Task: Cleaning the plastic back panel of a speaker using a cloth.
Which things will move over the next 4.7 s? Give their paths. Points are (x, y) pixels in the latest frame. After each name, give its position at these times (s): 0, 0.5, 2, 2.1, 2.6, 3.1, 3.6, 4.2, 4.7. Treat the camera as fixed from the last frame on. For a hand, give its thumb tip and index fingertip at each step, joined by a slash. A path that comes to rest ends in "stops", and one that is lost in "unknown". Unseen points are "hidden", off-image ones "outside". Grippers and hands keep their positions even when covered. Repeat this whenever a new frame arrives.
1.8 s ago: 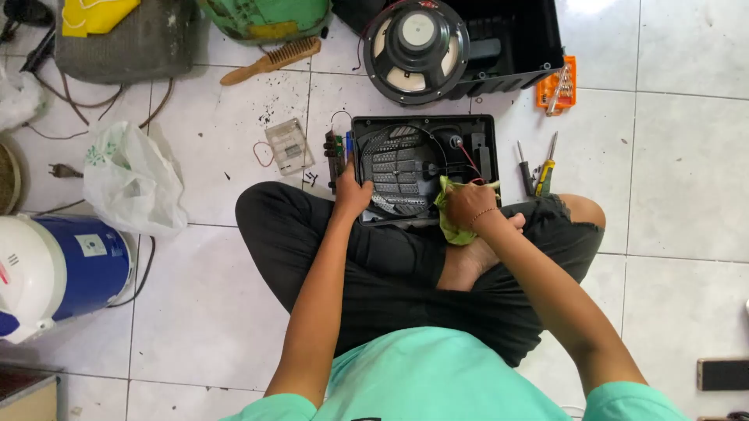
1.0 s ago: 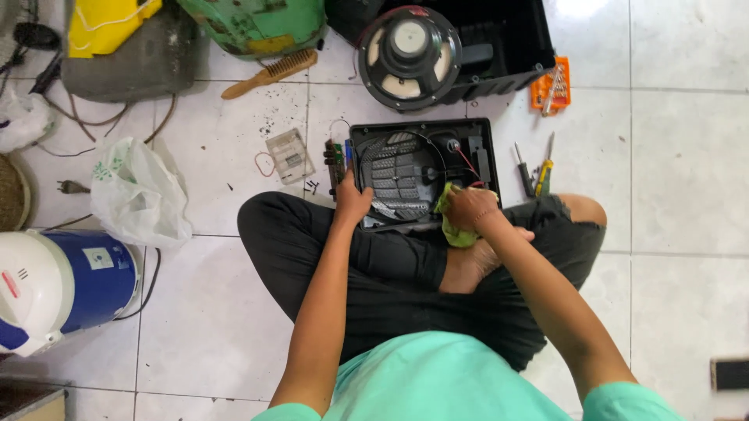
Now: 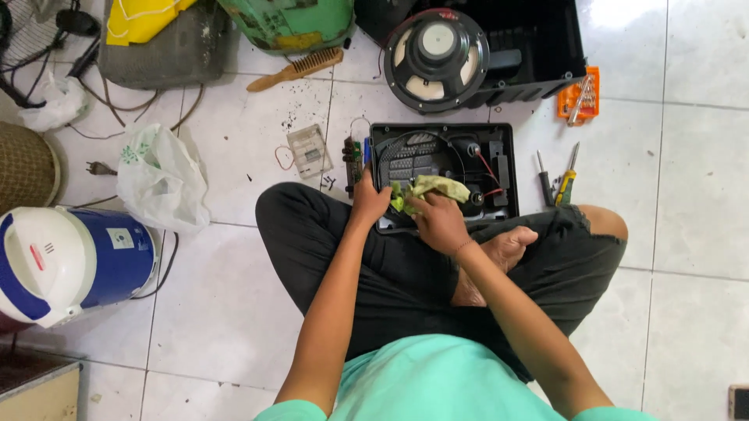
black plastic speaker panel: (444, 174) (443, 176) (448, 175) (450, 174) (449, 175) (450, 172) (492, 174) (476, 200) (471, 164)
green cloth: (429, 192) (417, 202) (422, 204) (411, 206) (437, 195) (456, 243) (569, 183) (550, 204) (561, 179)
left hand: (386, 187)/(367, 162) (382, 177)/(369, 165) (378, 169)/(376, 165) (379, 169)/(377, 166) (381, 172)/(378, 167) (388, 177)/(374, 164) (409, 202)/(415, 161) (415, 211)/(439, 205) (393, 191)/(393, 160)
right hand: (416, 212)/(408, 200) (415, 219)/(406, 197) (422, 209)/(411, 193) (413, 220)/(397, 197) (436, 208)/(439, 196) (442, 235)/(446, 225) (608, 153)/(581, 154) (562, 171)/(560, 174) (596, 152)/(579, 151)

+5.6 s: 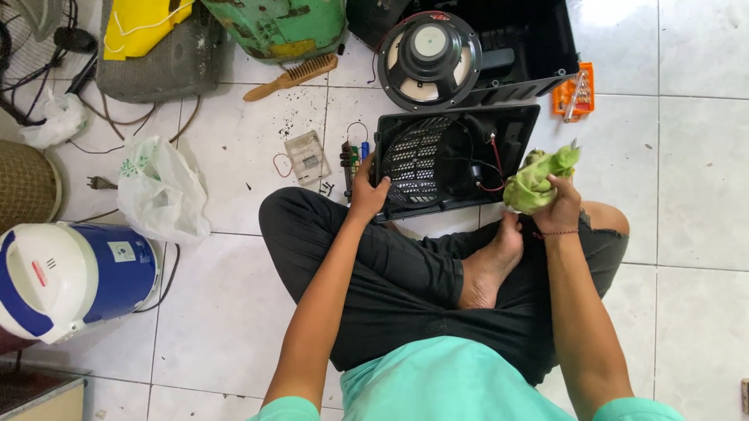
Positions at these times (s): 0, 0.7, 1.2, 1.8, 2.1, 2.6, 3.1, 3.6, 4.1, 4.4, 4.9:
green cloth: (537, 180) (406, 197) (413, 154) (401, 161) (404, 155) (401, 184) (406, 159) (418, 150) (412, 142) (408, 151) (406, 150)
left hand: (386, 176)/(377, 150) (392, 187)/(380, 152) (390, 187)/(387, 153) (386, 190)/(383, 157) (390, 190)/(387, 157) (391, 187)/(386, 157) (393, 190)/(386, 161) (395, 178)/(386, 149) (390, 178)/(385, 147) (387, 174)/(381, 145) (390, 180)/(383, 148)
right hand: (549, 177)/(553, 149) (392, 192)/(395, 180) (416, 148)/(430, 124) (400, 163)/(406, 145) (410, 148)/(416, 133) (395, 186)/(394, 160) (416, 157)/(416, 143) (434, 146)/(438, 128) (412, 150)/(429, 121) (415, 181)/(393, 140) (411, 173)/(411, 144)

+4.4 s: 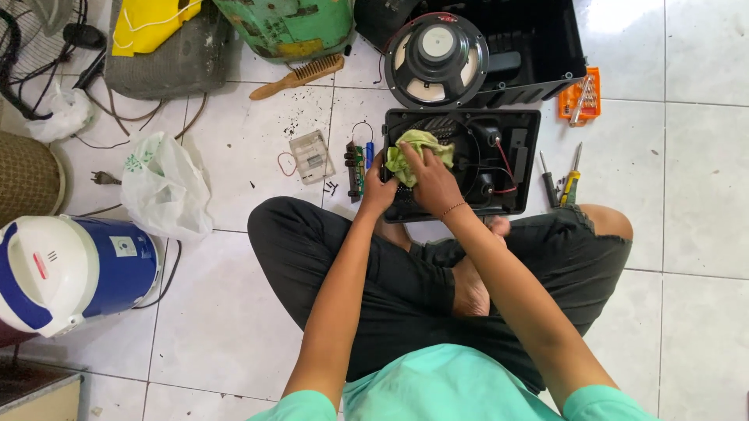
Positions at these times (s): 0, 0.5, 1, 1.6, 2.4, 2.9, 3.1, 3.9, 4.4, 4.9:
green cloth: (415, 153) (414, 152) (426, 142) (428, 151) (485, 162) (502, 176) (502, 176) (504, 179) (434, 172) (434, 175)
left hand: (394, 175)/(388, 147) (397, 181)/(390, 150) (399, 184)/(390, 152) (397, 186)/(389, 153) (396, 189)/(390, 159) stops
right hand: (422, 183)/(401, 141) (419, 175)/(419, 146) (420, 175)/(432, 134) (430, 166)/(440, 142) (487, 168)/(507, 145) (519, 183)/(520, 168) (523, 182)/(522, 173) (519, 178)/(512, 162) (444, 199)/(437, 175) (452, 203)/(439, 179)

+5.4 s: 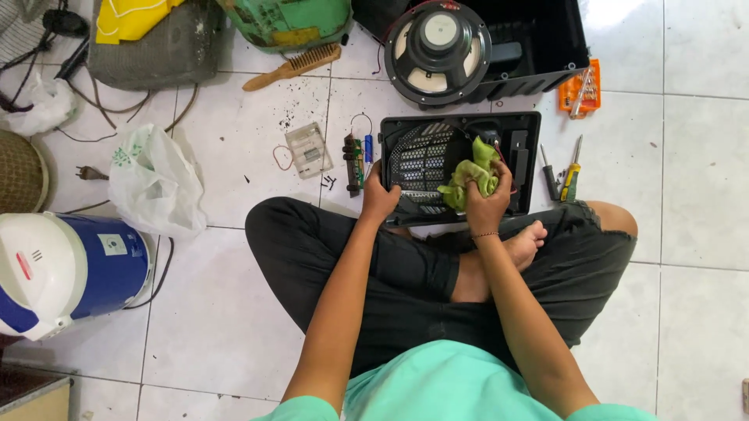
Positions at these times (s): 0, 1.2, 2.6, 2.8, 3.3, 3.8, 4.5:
black plastic speaker panel: (458, 167) (463, 168) (456, 166) (457, 169) (487, 161) (484, 179) (450, 178)
green cloth: (470, 177) (418, 129) (549, 121) (536, 147) (565, 159) (567, 191) (586, 169)
left hand: (392, 185)/(386, 158) (397, 186)/(390, 159) (394, 184)/(389, 160) (394, 187)/(387, 159) (409, 183)/(399, 159) (392, 177)/(399, 160) (363, 169)/(364, 183)
right hand: (473, 178)/(495, 160) (435, 153)/(423, 124) (560, 111)/(572, 90) (528, 148)/(543, 138) (552, 156)/(573, 144) (578, 169)/(572, 168) (583, 160)/(616, 159)

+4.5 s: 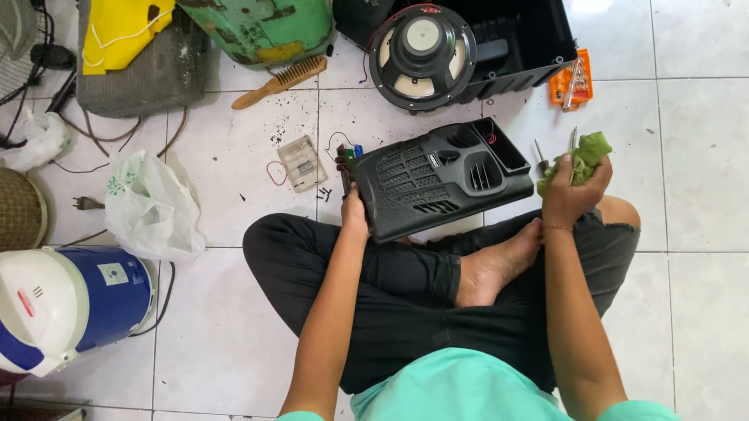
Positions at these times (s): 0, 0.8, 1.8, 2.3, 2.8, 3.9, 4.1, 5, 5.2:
green cloth: (576, 161) (455, 178) (452, 152) (478, 145) (445, 142) (525, 157) (475, 166) (494, 202) (497, 167)
left hand: (354, 178)/(357, 191) (355, 174)/(372, 188) (362, 173)/(375, 183) (362, 171)/(366, 175) (363, 170)/(378, 183) (361, 170)/(372, 193) (360, 170)/(373, 191) (362, 174)/(362, 178) (363, 173)/(362, 176)
right hand: (571, 153)/(605, 149) (457, 192)/(463, 177) (453, 172)/(464, 145) (479, 149)/(489, 129) (448, 153)/(446, 144) (525, 159)/(545, 136) (483, 196)/(470, 157) (493, 197)/(491, 184) (507, 156)/(517, 151)

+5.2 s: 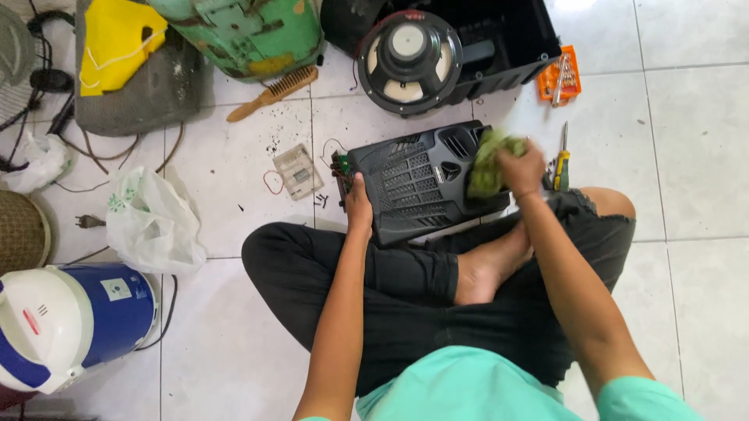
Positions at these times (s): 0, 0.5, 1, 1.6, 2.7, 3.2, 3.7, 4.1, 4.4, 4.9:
green cloth: (490, 161) (506, 147) (481, 157) (464, 177) (464, 176) (492, 186) (474, 168) (470, 169) (426, 175) (425, 142)
left hand: (357, 175)/(358, 178) (358, 172)/(354, 177) (357, 173)/(372, 181) (360, 172)/(374, 189) (386, 174)/(379, 186) (384, 176)/(378, 190) (387, 173)/(380, 188) (355, 168)/(377, 184) (338, 176)/(367, 171) (330, 177)/(369, 165)
right hand: (499, 151)/(509, 145) (508, 140)/(524, 126) (485, 168)/(492, 146) (469, 166)/(474, 152) (480, 198)/(463, 178) (481, 175)/(489, 170) (463, 185)/(467, 183) (466, 176)/(469, 169) (403, 200)/(397, 184) (436, 158)/(425, 136)

